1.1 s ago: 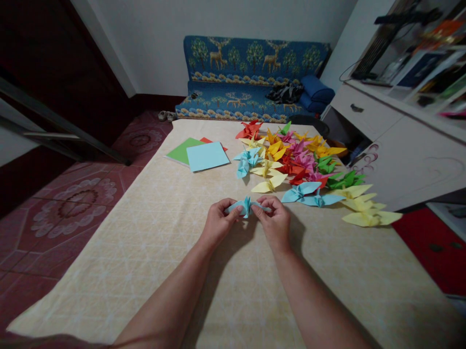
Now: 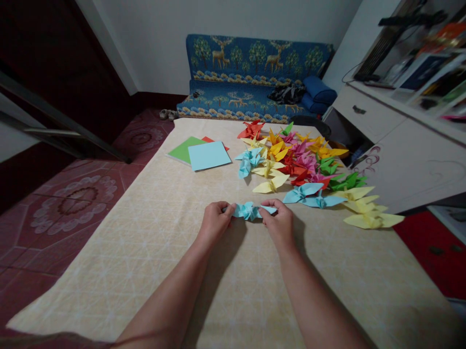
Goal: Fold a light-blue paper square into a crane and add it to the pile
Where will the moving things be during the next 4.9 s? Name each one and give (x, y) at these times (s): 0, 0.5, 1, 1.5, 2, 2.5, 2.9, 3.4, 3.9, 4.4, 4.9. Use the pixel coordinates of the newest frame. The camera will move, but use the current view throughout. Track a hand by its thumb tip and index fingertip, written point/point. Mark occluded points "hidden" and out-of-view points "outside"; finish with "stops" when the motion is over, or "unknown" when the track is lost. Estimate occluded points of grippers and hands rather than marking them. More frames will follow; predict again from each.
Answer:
light-blue paper crane: (248, 210) (249, 213) (247, 211) (248, 211) (247, 210) (248, 210) (248, 209) (248, 212) (271, 212) (337, 215) (342, 213)
left hand: (237, 204)/(235, 218) (245, 209)/(242, 213) (244, 204)/(235, 213) (244, 206)/(234, 213) (245, 207)/(234, 212) (244, 206)/(235, 205) (242, 202)/(233, 204) (235, 207)/(234, 209) (237, 199)/(234, 198) (238, 198)/(236, 201) (224, 181)/(226, 178)
right hand: (259, 208)/(262, 206) (257, 206)/(259, 205) (253, 207)/(261, 212) (255, 207)/(263, 212) (254, 208)/(262, 209) (258, 206)/(263, 201) (261, 203)/(266, 201) (259, 207)/(264, 208) (288, 208)/(292, 209) (362, 209)/(369, 202) (247, 214)/(242, 206)

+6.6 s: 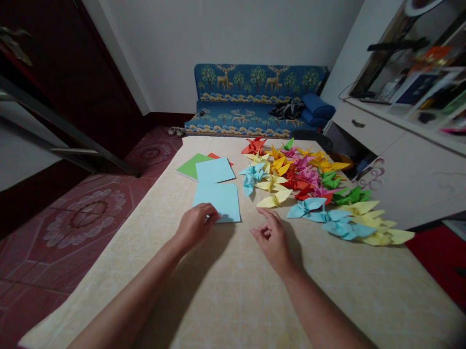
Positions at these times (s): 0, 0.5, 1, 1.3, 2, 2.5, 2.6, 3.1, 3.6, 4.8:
light-blue paper square: (217, 203) (216, 201) (239, 227) (232, 244) (240, 243) (257, 272) (257, 272) (253, 256) (255, 252) (254, 251)
light-blue paper square: hidden hidden (214, 201) (206, 204) (155, 215) stops
left hand: (218, 216)/(216, 221) (229, 220)/(229, 215) (243, 233)/(247, 225) (221, 241)/(225, 219) (197, 261)/(212, 234) (233, 301)/(243, 300) (233, 294)/(242, 295) (234, 248)/(229, 248) (229, 247)/(224, 248) (229, 246)/(227, 247)
right hand: (256, 229)/(257, 212) (255, 230)/(252, 215) (256, 245)/(246, 243) (257, 252)/(251, 251) (274, 249)/(267, 247) (286, 301)/(280, 306) (285, 300)/(281, 304) (275, 253)/(280, 241) (281, 256)/(276, 258) (281, 253)/(275, 254)

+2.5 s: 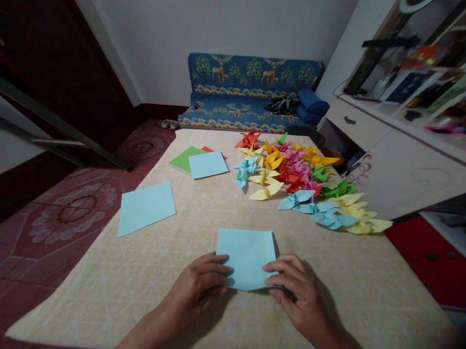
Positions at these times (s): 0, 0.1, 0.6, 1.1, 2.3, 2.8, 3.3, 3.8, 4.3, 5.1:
light-blue paper square: (246, 258) (246, 258) (243, 245) (244, 246) (244, 246) (247, 246) (243, 244) (246, 245) (248, 244) (245, 246)
left hand: (224, 287)/(233, 285) (224, 280)/(232, 281) (226, 238)/(221, 239) (221, 237)/(216, 238) (221, 237)/(219, 238) (230, 236)/(235, 241) (259, 248)/(268, 243) (255, 290)/(254, 243) unknown
right hand: (274, 285)/(267, 289) (272, 284)/(268, 287) (265, 242)/(271, 231) (270, 245)/(267, 246) (271, 242)/(265, 243) (268, 243)/(266, 248) (271, 239)/(265, 245) (264, 245)/(262, 246) (219, 256)/(243, 217) (258, 293)/(265, 245)

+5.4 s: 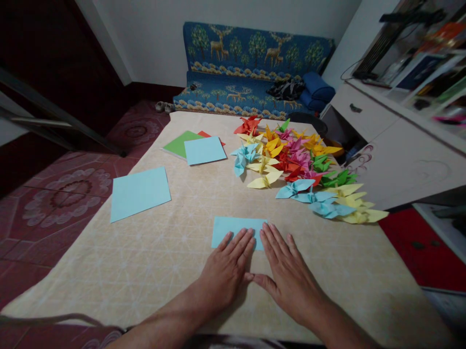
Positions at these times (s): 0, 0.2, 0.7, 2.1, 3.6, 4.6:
left hand: (253, 275)/(257, 243) (237, 274)/(239, 239) (220, 260)/(229, 247) (230, 255)/(227, 258) (233, 237)/(229, 243) (234, 230)/(230, 237)
right hand: (254, 274)/(259, 233) (258, 266)/(259, 234) (246, 235)/(248, 222) (244, 242)/(248, 250) (255, 241)/(256, 236) (256, 238)/(254, 233)

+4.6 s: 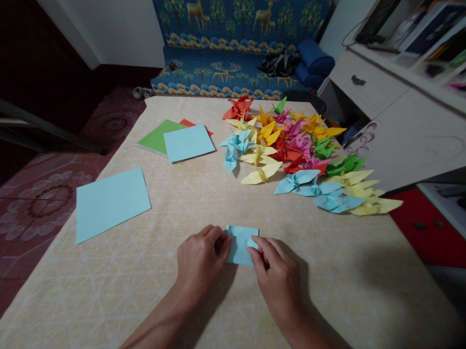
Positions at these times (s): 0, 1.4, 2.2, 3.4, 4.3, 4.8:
light-blue paper square: (242, 245) (240, 245) (241, 244) (240, 226) (228, 206) (230, 207)
left hand: (228, 238)/(224, 245) (228, 237)/(230, 232) (229, 238)/(230, 229) (237, 231)/(228, 239) (229, 216)/(225, 226) (229, 216)/(225, 231)
right hand: (254, 247)/(251, 239) (254, 245)/(249, 239) (248, 237)/(249, 229) (247, 212)/(253, 215) (247, 211)/(247, 220) (239, 217)/(239, 216)

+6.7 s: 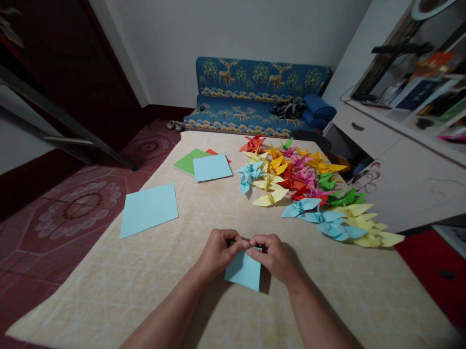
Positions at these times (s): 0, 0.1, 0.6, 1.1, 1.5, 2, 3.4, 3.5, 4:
light-blue paper square: (244, 268) (245, 265) (249, 239) (251, 237) (244, 232) (245, 230) (241, 230) (243, 234) (243, 228)
left hand: (250, 242)/(242, 251) (245, 238)/(238, 247) (245, 237)/(236, 227) (238, 227)/(234, 226) (233, 223)/(230, 221) (236, 227)/(235, 217) (242, 237)/(237, 219) (244, 241)/(239, 219) (221, 230)/(223, 213)
right hand: (249, 251)/(253, 258) (249, 249)/(253, 256) (257, 232)/(259, 238) (269, 223)/(267, 220) (266, 229)/(261, 216) (262, 228)/(257, 222) (241, 248)/(245, 220) (246, 243)/(246, 222) (264, 233)/(265, 218)

